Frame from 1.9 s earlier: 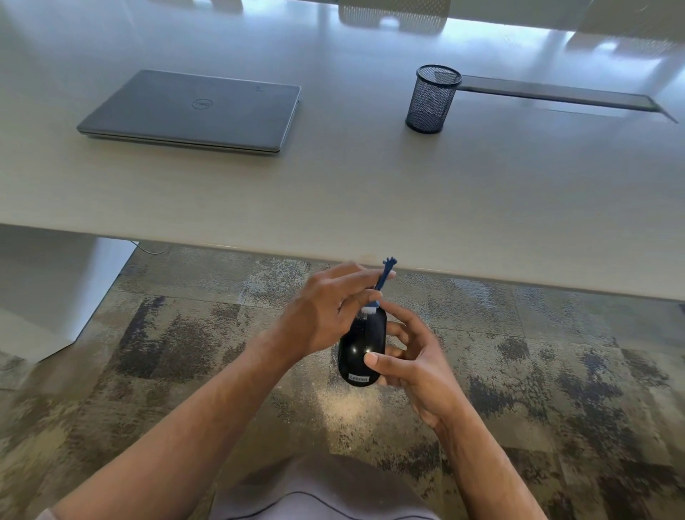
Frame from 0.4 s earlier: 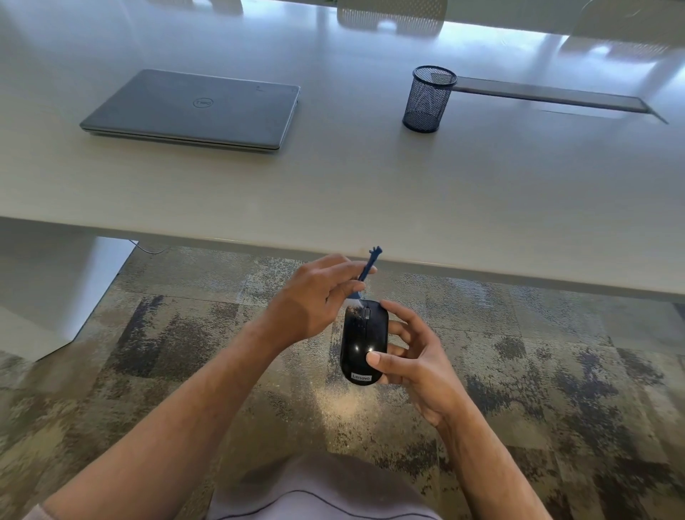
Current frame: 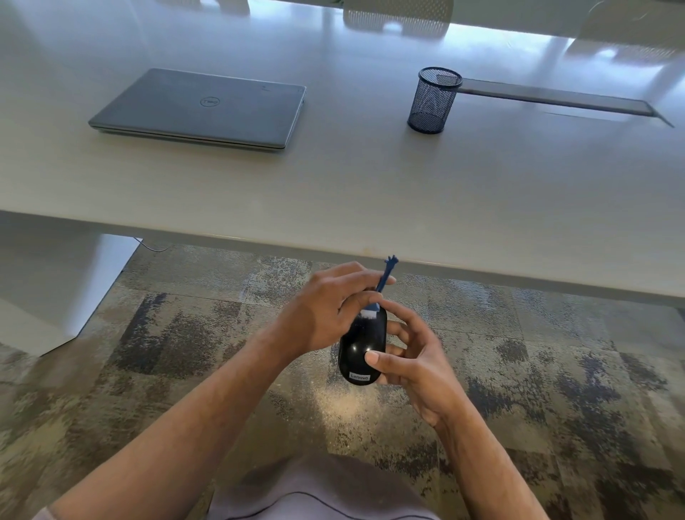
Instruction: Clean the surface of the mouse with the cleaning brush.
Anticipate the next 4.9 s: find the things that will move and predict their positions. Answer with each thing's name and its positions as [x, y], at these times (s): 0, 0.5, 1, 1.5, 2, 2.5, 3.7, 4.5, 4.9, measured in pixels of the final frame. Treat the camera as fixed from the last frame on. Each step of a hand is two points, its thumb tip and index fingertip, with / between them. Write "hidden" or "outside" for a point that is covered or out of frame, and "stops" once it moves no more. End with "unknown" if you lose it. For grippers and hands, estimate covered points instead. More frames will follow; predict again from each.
blue cleaning brush: [381, 284] [379, 284] [369, 274] [371, 279] [370, 280] [363, 271] [365, 283] stops
left hand: [372, 290]/[388, 274] [372, 289]/[388, 271] [367, 280]/[381, 260] [365, 281]/[379, 266] [367, 284]/[381, 269] [362, 275]/[374, 256] [361, 285]/[376, 269] stops

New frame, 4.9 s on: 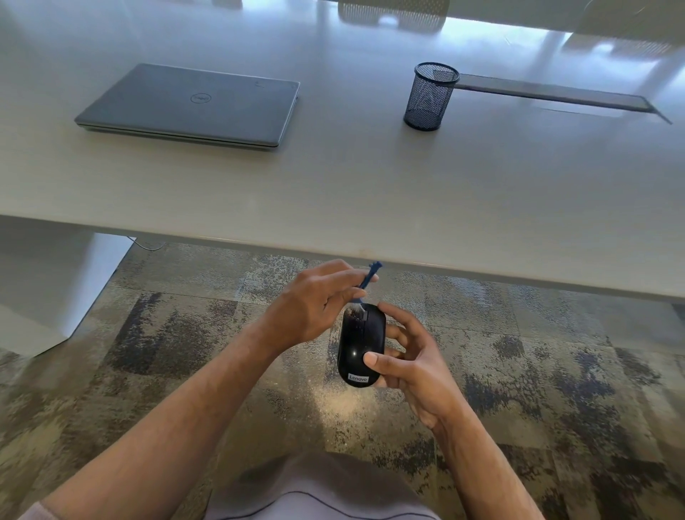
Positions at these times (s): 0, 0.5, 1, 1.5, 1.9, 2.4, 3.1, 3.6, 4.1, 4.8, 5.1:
black computer mouse: [361, 345] [359, 350] [360, 348] [362, 349] [364, 348] [363, 352] [359, 350] [361, 351] [359, 359] [358, 360] [354, 363]
blue cleaning brush: [363, 286] [372, 292] [376, 294] [372, 292] [353, 281] [341, 299] [353, 301] [355, 304] [361, 295] [371, 311] [366, 289]
left hand: [357, 288]/[373, 273] [364, 293]/[381, 278] [370, 295]/[387, 280] [368, 296]/[383, 279] [354, 292]/[360, 272] [346, 306]/[347, 294] [355, 305]/[356, 298] [358, 312]/[360, 303] [361, 301]/[362, 293] [371, 321]/[375, 312] [366, 297]/[367, 289]
right hand: [366, 364]/[376, 308] [363, 369]/[373, 311] [365, 368]/[374, 310] [366, 368]/[376, 312] [368, 369]/[378, 312] [367, 373]/[377, 314] [363, 372]/[372, 313] [367, 372]/[374, 314] [362, 381]/[370, 321] [363, 380]/[370, 328] [358, 386]/[363, 332]

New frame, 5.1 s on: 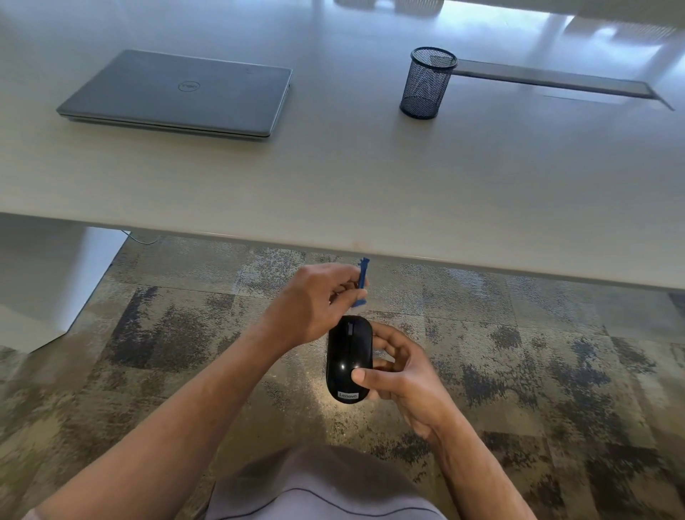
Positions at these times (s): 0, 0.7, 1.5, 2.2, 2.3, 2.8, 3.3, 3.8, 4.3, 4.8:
blue cleaning brush: [361, 284] [364, 290] [338, 284] [343, 305] [343, 303] [336, 282] [352, 273] [352, 278] [310, 317] [311, 292]
left hand: [361, 292]/[362, 283] [366, 296]/[364, 297] [342, 293]/[343, 286] [347, 315]/[347, 307] [346, 312]/[346, 306] [342, 294]/[343, 289] [358, 281]/[356, 278] [354, 285]/[353, 284] [316, 326]/[324, 318] [317, 297]/[320, 291]
right hand: [353, 382]/[358, 327] [348, 385]/[354, 330] [357, 378]/[363, 327] [358, 370]/[362, 322] [359, 371]/[362, 321] [352, 382]/[357, 325] [352, 379]/[360, 323] [352, 379]/[360, 323] [366, 375]/[360, 323] [367, 372]/[360, 324]

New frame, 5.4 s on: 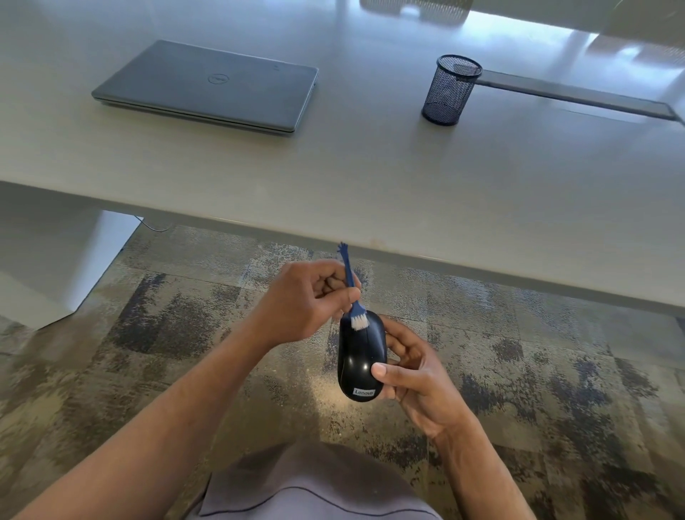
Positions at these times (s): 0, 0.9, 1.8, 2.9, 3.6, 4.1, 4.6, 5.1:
black computer mouse: [362, 356] [389, 322] [382, 334] [395, 315] [388, 312] [373, 308] [349, 301] [335, 278]
blue cleaning brush: [351, 286] [327, 299] [337, 277] [347, 311] [343, 336] [306, 291] [295, 226] [316, 175]
left hand: [354, 292]/[356, 289] [337, 305]/[346, 293] [345, 284]/[346, 273] [352, 318]/[350, 305] [352, 342]/[350, 328] [315, 299]/[311, 284] [307, 233]/[306, 227] [324, 187]/[322, 184]
right hand: [370, 376]/[366, 324] [401, 340]/[389, 300] [389, 355]/[381, 309] [400, 336]/[399, 294] [391, 329]/[393, 289] [378, 328]/[383, 285] [351, 324]/[357, 273] [339, 298]/[349, 247]

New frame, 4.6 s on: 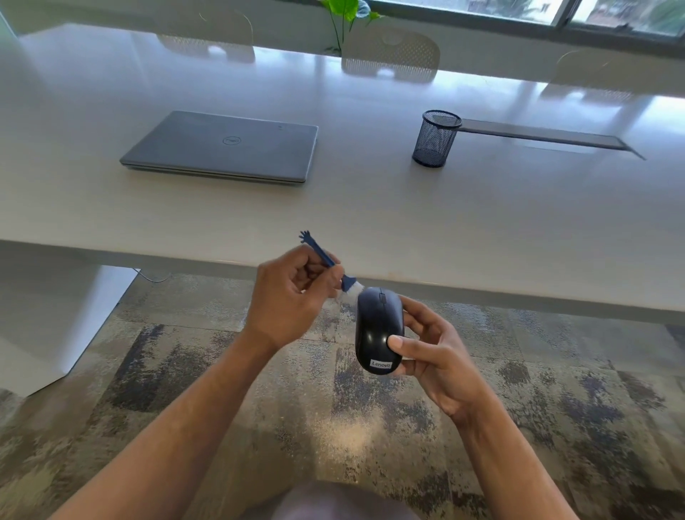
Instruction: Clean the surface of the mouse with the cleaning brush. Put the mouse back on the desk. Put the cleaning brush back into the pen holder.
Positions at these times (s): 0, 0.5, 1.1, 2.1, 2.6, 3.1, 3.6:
black computer mouse: [379, 330] [365, 310] [395, 239] [387, 190] stops
blue cleaning brush: [331, 265] [345, 220] [366, 160] [367, 123] [391, 109] [440, 81] [440, 128]
left hand: [341, 270]/[341, 265] [352, 230]/[351, 227] [369, 169]/[372, 167] [369, 128]/[370, 129] [394, 115]/[395, 115] [441, 81]/[435, 93] [443, 109]/[434, 114]
right hand: [387, 350]/[383, 303] [375, 327]/[374, 280] [403, 243]/[402, 218] [386, 190]/[392, 180] [416, 176]/[426, 170] [413, 186]/[420, 185] [412, 189]/[420, 189]

